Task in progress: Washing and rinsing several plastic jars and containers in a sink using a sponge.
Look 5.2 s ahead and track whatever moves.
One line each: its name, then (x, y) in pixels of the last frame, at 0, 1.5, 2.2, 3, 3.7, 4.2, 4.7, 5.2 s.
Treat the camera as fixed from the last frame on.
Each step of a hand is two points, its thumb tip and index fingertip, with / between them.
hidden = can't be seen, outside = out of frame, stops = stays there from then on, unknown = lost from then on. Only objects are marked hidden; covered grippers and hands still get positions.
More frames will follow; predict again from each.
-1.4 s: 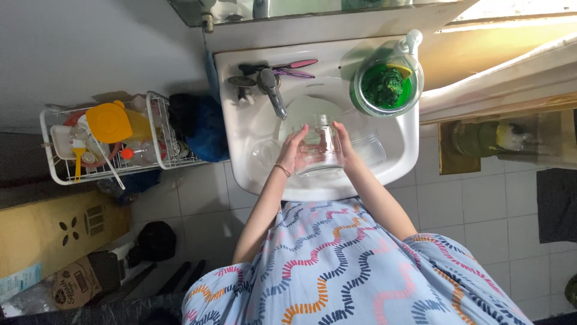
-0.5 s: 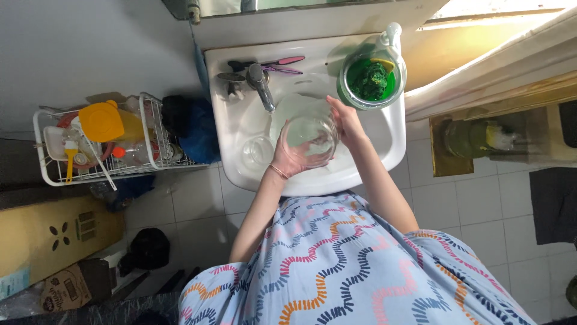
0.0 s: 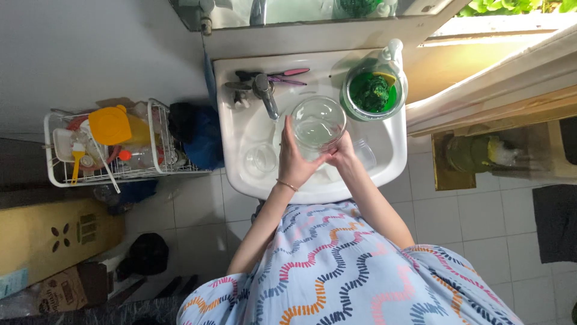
clear glass jar: (318, 125) (312, 145) (307, 139) (315, 140) (303, 136) (293, 133) (297, 129) (304, 132)
left hand: (329, 158)/(284, 117) (286, 133)/(293, 128) (275, 125)/(286, 127) (296, 134)/(314, 137) (274, 131)/(298, 133) (278, 143)/(262, 127) (303, 139)/(267, 117) (255, 130)/(278, 128)
right hand: (334, 119)/(324, 123) (342, 144)/(335, 152) (328, 144)/(322, 141) (344, 138)/(341, 144) (284, 165)/(285, 158) (326, 107)/(327, 123) (313, 130)/(311, 135) (299, 136)/(308, 141)

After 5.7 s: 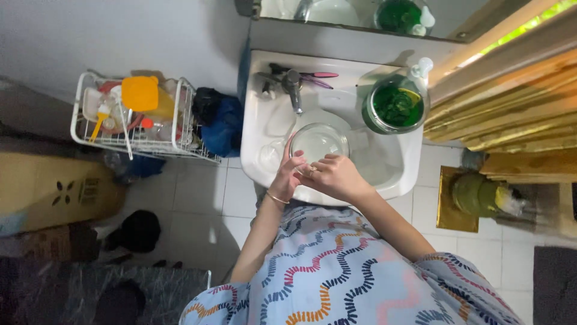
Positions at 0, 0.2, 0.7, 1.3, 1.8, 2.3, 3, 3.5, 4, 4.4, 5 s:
clear glass jar: (318, 149) (304, 158) (248, 192) (200, 273) (218, 288) (199, 293) (198, 288) (209, 285) (189, 278) (189, 274) (194, 268)
round black jar lid: (122, 302) (122, 302) (122, 302) (122, 302) (122, 302) (122, 302) (78, 304) (55, 314) (119, 295) (167, 278) (180, 268)
left hand: (301, 159)/(294, 134) (299, 172)/(275, 129) (263, 205)/(237, 160) (231, 267)/(215, 247) (242, 289)/(239, 281) (229, 296)/(223, 291) (226, 291)/(218, 288) (219, 293)/(227, 286) (208, 280)/(214, 273) (199, 277)/(202, 271) (213, 266)/(207, 276)
right hand: (301, 181)/(307, 173) (306, 181)/(325, 145) (301, 159)/(284, 137) (259, 226)/(249, 218) (255, 258)/(252, 257) (235, 264)/(238, 259) (199, 277)/(185, 251) (226, 294)/(197, 267) (218, 282)/(202, 250) (212, 278)/(195, 255) (223, 270)/(204, 250)

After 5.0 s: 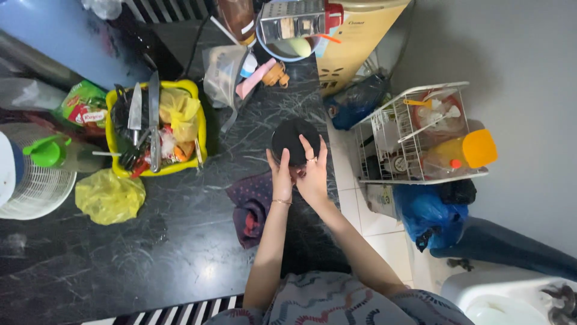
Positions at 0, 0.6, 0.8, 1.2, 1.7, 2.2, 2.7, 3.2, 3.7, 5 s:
clear glass jar: (296, 152) (285, 166) (285, 166) (285, 166) hidden hidden hidden hidden hidden hidden
round black jar lid: (296, 142) (284, 156) (284, 156) (284, 156) hidden hidden hidden hidden hidden hidden
small translucent plastic cup: hidden hidden hidden hidden hidden hidden hidden (553, 215) outside outside
left hand: (286, 152)/(268, 150) (302, 185)/(266, 168) (323, 191)/(310, 168) (512, 233)/(507, 190) outside (561, 267)/(567, 244) (513, 247)/(539, 233) (564, 226)/(560, 204) outside outside
right hand: (294, 168)/(302, 135) (315, 185)/(313, 160) (319, 206)/(328, 168) (468, 250)/(545, 202) outside (562, 285)/outside (530, 253)/outside outside outside outside

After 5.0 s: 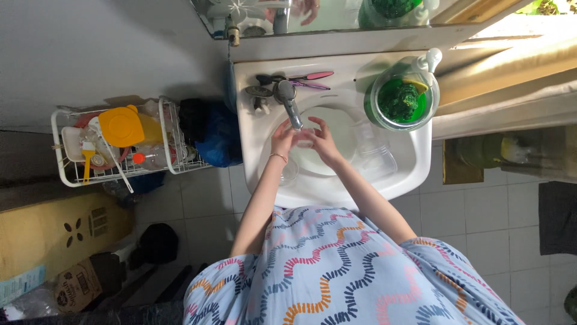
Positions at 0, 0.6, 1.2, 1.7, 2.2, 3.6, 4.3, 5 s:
left hand: (294, 125)/(290, 117) (277, 119)/(292, 118) (285, 125)/(286, 120) (291, 129)/(294, 130) (285, 125)/(284, 119) (286, 138)/(289, 139) (287, 140)/(281, 125) (282, 157)/(282, 149)
right hand: (307, 133)/(309, 117) (300, 144)/(297, 135) (299, 129)/(291, 130) (301, 127)/(298, 116) (294, 131)/(293, 122) (301, 128)/(299, 121) (309, 142)/(303, 125) (322, 141)/(315, 131)

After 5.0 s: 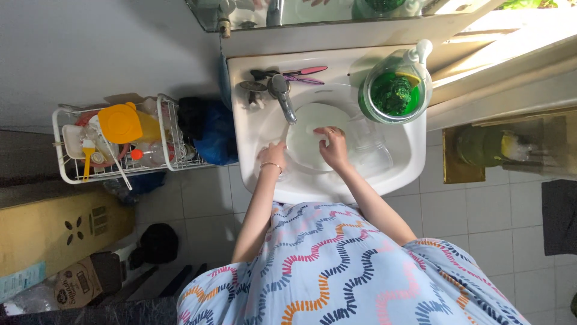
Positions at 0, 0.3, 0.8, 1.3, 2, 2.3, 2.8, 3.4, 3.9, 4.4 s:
small clear round plastic container: (278, 164) (284, 159) (293, 141) (295, 142) (299, 143) (298, 141) (299, 142) (308, 141) (294, 138) (295, 138)
left hand: (282, 156)/(283, 148) (276, 150)/(283, 143) (285, 130)/(286, 116) (269, 129)/(281, 127) (274, 131)/(287, 130) (273, 131)/(286, 131) (277, 130)/(288, 132) (289, 121)/(297, 130) (278, 123)/(287, 128) (277, 125)/(300, 126)
right hand: (323, 140)/(316, 130) (317, 153)/(320, 136) (306, 129)/(311, 116) (312, 132)/(306, 134) (313, 137)/(305, 137) (313, 136)/(306, 139) (312, 139)/(306, 142) (304, 153)/(309, 124) (306, 118)/(306, 126) (297, 151)/(295, 132)

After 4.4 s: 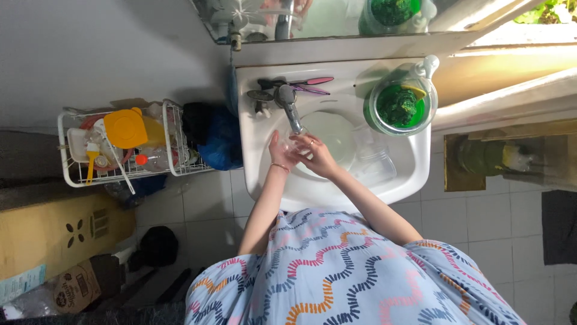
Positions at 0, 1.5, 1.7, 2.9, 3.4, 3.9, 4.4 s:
small clear round plastic container: (292, 144) (295, 143) (305, 138) (293, 148) (293, 147) (291, 144) (294, 149)
left hand: (274, 130)/(296, 131) (276, 128)/(284, 130) (282, 126)/(284, 133) (276, 133)/(292, 137) (275, 132)/(293, 130) (274, 132)/(290, 129) (269, 138)/(291, 140)
right hand: (294, 156)/(291, 138) (295, 155)/(297, 129) (303, 147)/(318, 121) (303, 141)/(301, 134) (309, 136)/(318, 118) (303, 129)/(296, 124) (303, 134)/(305, 130)

